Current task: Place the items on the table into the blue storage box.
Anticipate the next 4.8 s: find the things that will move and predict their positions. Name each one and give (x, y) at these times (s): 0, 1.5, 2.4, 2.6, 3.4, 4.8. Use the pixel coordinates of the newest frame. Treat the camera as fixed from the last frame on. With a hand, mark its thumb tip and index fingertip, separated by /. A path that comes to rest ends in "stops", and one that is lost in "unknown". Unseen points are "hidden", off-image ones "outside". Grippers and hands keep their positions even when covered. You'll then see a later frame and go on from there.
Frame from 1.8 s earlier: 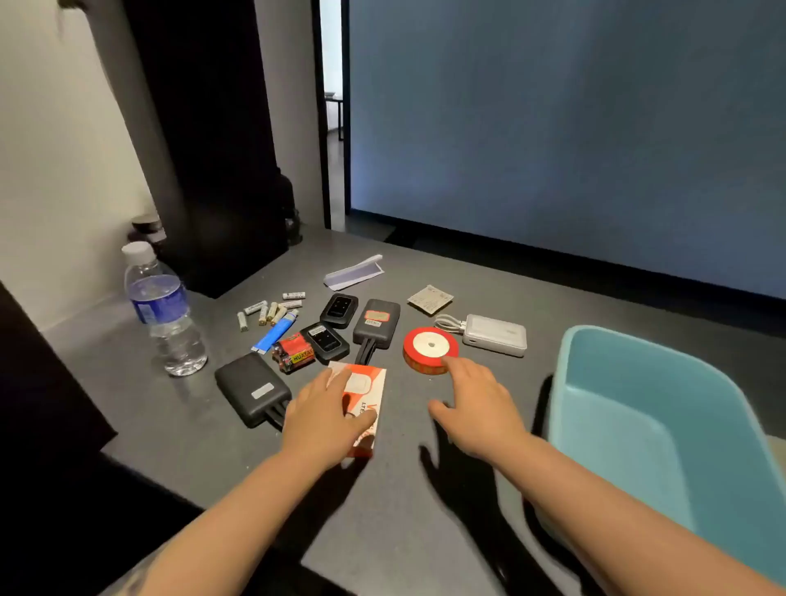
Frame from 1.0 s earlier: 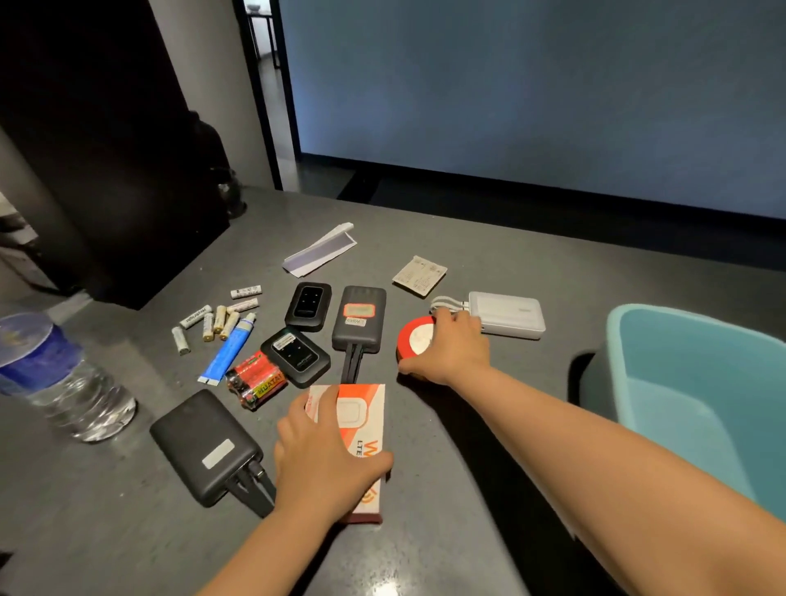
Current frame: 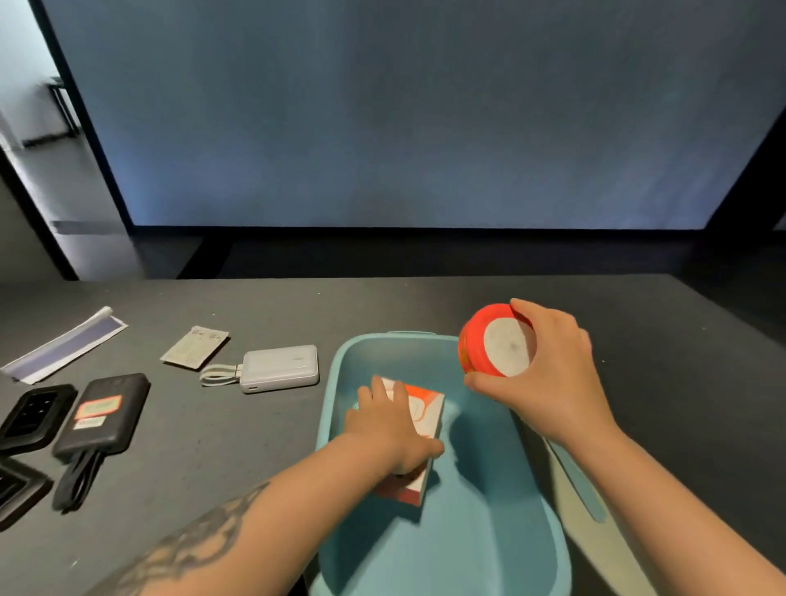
orange and white WiFi box: (413, 430) (382, 476) stops
red ribbon roll: (499, 343) (439, 421) hidden hidden hidden (454, 404)
large black power bank with white label: outside outside outside outside outside (275, 395)
black power bank with orange label: (102, 415) (102, 415) (102, 415) (102, 415) (92, 419) (373, 425)
left hand: (439, 444)/(401, 382) (370, 435)/(371, 380) outside outside outside (303, 438)/(273, 343)
right hand: (468, 380)/(509, 298) (454, 449)/(427, 388) (127, 483)/(105, 421) (72, 463)/(89, 411) (67, 451)/(112, 399) (371, 389)/(402, 375)

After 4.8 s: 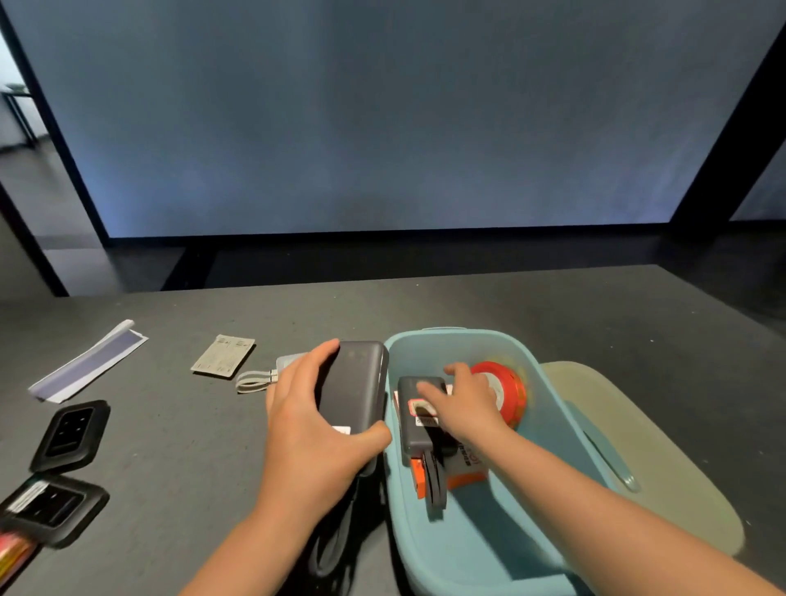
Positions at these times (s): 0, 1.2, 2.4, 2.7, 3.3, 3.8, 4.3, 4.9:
large black power bank with white label: (351, 388) (449, 398) (426, 380) stops
black pocket hotspot: (70, 435) (70, 435) (70, 435) (70, 435) (50, 438) (56, 439) (207, 382) (530, 402)
black pocket hotspot with white sticker: (52, 507) (52, 507) (52, 507) (52, 507) (72, 501) (66, 504) (193, 428) (427, 399)
left hand: (385, 426)/(347, 339) (409, 433)/(390, 388) (389, 438)/(375, 394) (181, 479)/(158, 438) (91, 509)/(49, 463) (80, 520)/(40, 462) (218, 462)/(181, 373) (467, 441)/(419, 343)
right hand: (419, 381)/(442, 368) (417, 399)/(461, 381) (401, 380)/(431, 349) (257, 405)/(257, 356) (64, 451)/(59, 412) (77, 477)/(65, 418) (253, 423)/(245, 338) (515, 448)/(488, 362)

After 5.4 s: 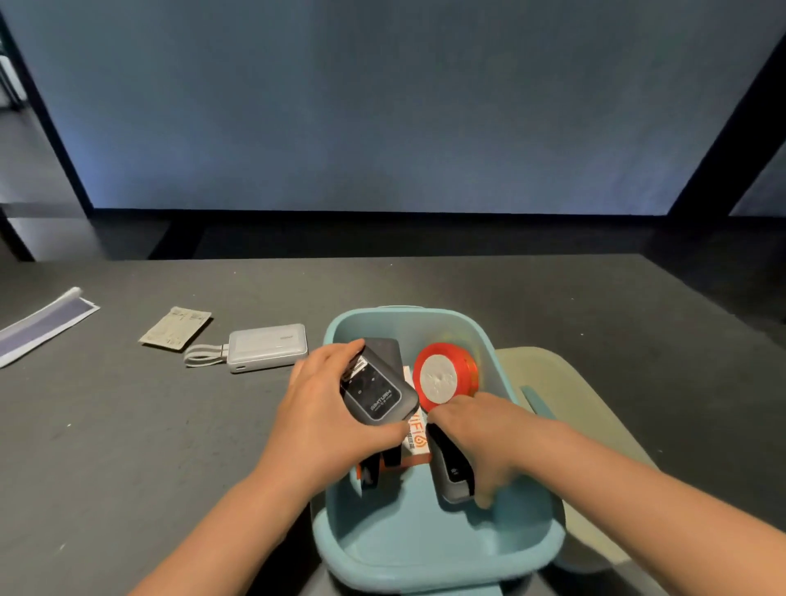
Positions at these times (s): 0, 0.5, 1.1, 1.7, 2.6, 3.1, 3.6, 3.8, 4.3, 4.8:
black pocket hotspot: (451, 463) (456, 479) (456, 479) (456, 479) hidden hidden hidden hidden hidden hidden
black pocket hotspot with white sticker: (377, 388) (385, 400) (448, 419) (426, 402) (444, 451) hidden hidden hidden hidden (426, 449)
white power bank with cable loop: (267, 347) (267, 347) (267, 347) (267, 347) (267, 347) (267, 347) (251, 347) (253, 350) (238, 301) (399, 396)
yellow battery card with pale back: (176, 328) (176, 328) (176, 328) (176, 328) (176, 328) (176, 328) (176, 328) (188, 319) (163, 324) (253, 351)
left hand: (408, 434)/(371, 334) (416, 451)/(390, 340) (475, 482)/(461, 363) (412, 391)/(411, 372) (366, 400)/(364, 358) (150, 441)/(144, 404) (160, 354)/(152, 329) (191, 321)/(179, 302) (171, 324)/(155, 315) (260, 356)/(254, 327)
right hand: (482, 504)/(446, 438) (470, 423)/(444, 388) (448, 415)/(457, 371) (405, 437)/(424, 377) (430, 444)/(448, 436) (236, 347)/(235, 323) (258, 371)/(248, 338) (262, 373)/(257, 340) (225, 315)/(256, 279) (390, 419)/(411, 361)

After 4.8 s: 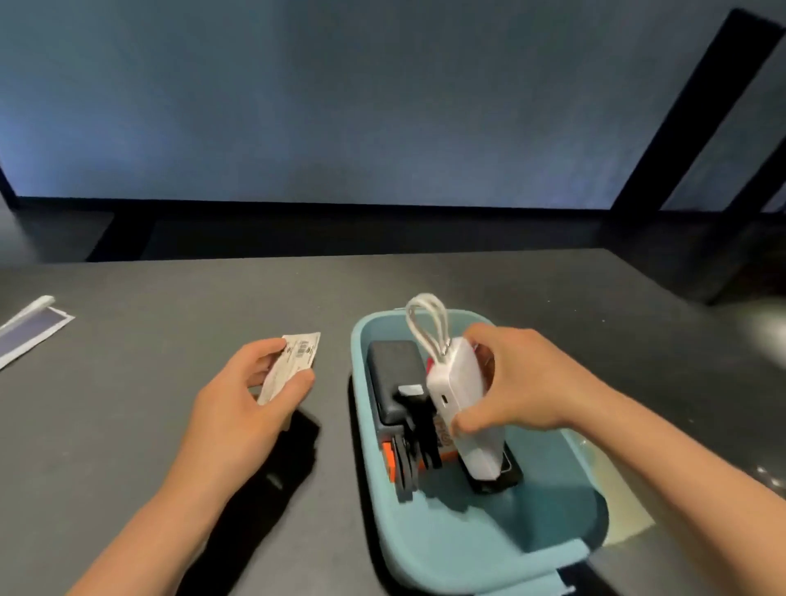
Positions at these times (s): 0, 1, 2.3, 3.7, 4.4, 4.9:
white power bank with cable loop: (465, 408) (459, 522) (479, 523) stops
yellow battery card with pale back: (290, 366) (382, 388) (471, 431) hidden hidden (478, 446)
red pack of large batteries: outside outside outside outside outside (41, 478)
left hand: (305, 373)/(292, 341) (408, 398)/(382, 361) (481, 433)/(455, 386) outside outside outside
right hand: (452, 431)/(463, 370) (472, 547)/(446, 506) (485, 418)/(475, 402) (108, 450)/(142, 445) outside outside/(28, 438)

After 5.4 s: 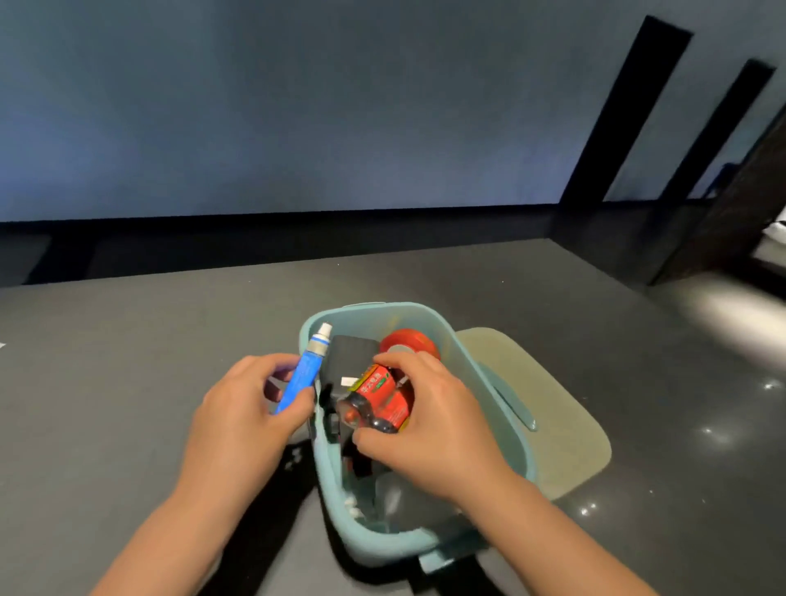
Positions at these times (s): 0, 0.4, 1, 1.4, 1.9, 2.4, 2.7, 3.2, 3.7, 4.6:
blue glue tube: (303, 371) (385, 365) (360, 358) (393, 354) (463, 401) (471, 439) hidden hidden hidden hidden
red pack of large batteries: (375, 399) (439, 401) (388, 388) (400, 378) stops
left hand: (308, 395)/(313, 370) (384, 393)/(386, 367) (362, 386)/(362, 364) (398, 377)/(396, 353) (384, 392)/(382, 378) (359, 404)/(368, 392) (181, 423)/(195, 406) outside outside outside
right hand: (354, 434)/(365, 359) (440, 428)/(426, 372) (392, 389)/(393, 383) (405, 339)/(398, 356) (450, 381)/(455, 373) (451, 386)/(443, 392) (272, 376)/(289, 368) outside outside outside

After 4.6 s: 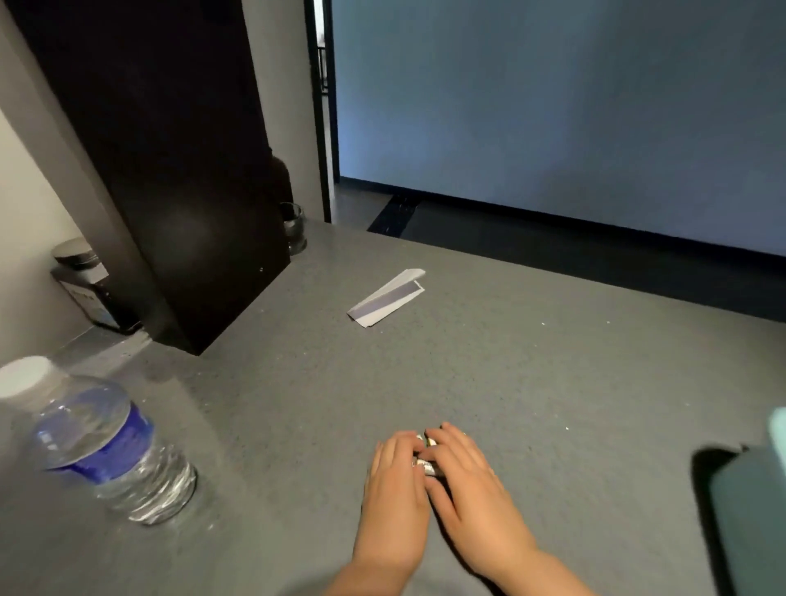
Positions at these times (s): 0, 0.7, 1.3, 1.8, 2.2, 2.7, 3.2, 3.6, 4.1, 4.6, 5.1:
bunch of small white batteries: (427, 457) (538, 548) (520, 562) (510, 568) (511, 570) (421, 595) outside (463, 582) (469, 583) (784, 557) outside
bunch of small white batteries: hidden (474, 528) (474, 532) (458, 536) (401, 535) outside outside outside outside (638, 536) outside
single small white battery: hidden (466, 475) (444, 470) stops
left hand: (417, 465)/(434, 445) (489, 524)/(478, 461) outside/(452, 483) (489, 578)/(494, 485) (431, 563)/(416, 495) outside outside/(371, 577) outside/(418, 568) outside/(450, 552) outside/(675, 515) outside
right hand: (425, 473)/(412, 448) (518, 557)/(524, 518) outside/(506, 506) outside/(486, 530) outside/(491, 542) outside/(396, 568) outside/(422, 567) outside/(443, 558) outside/(448, 557) outside/(762, 524) outside

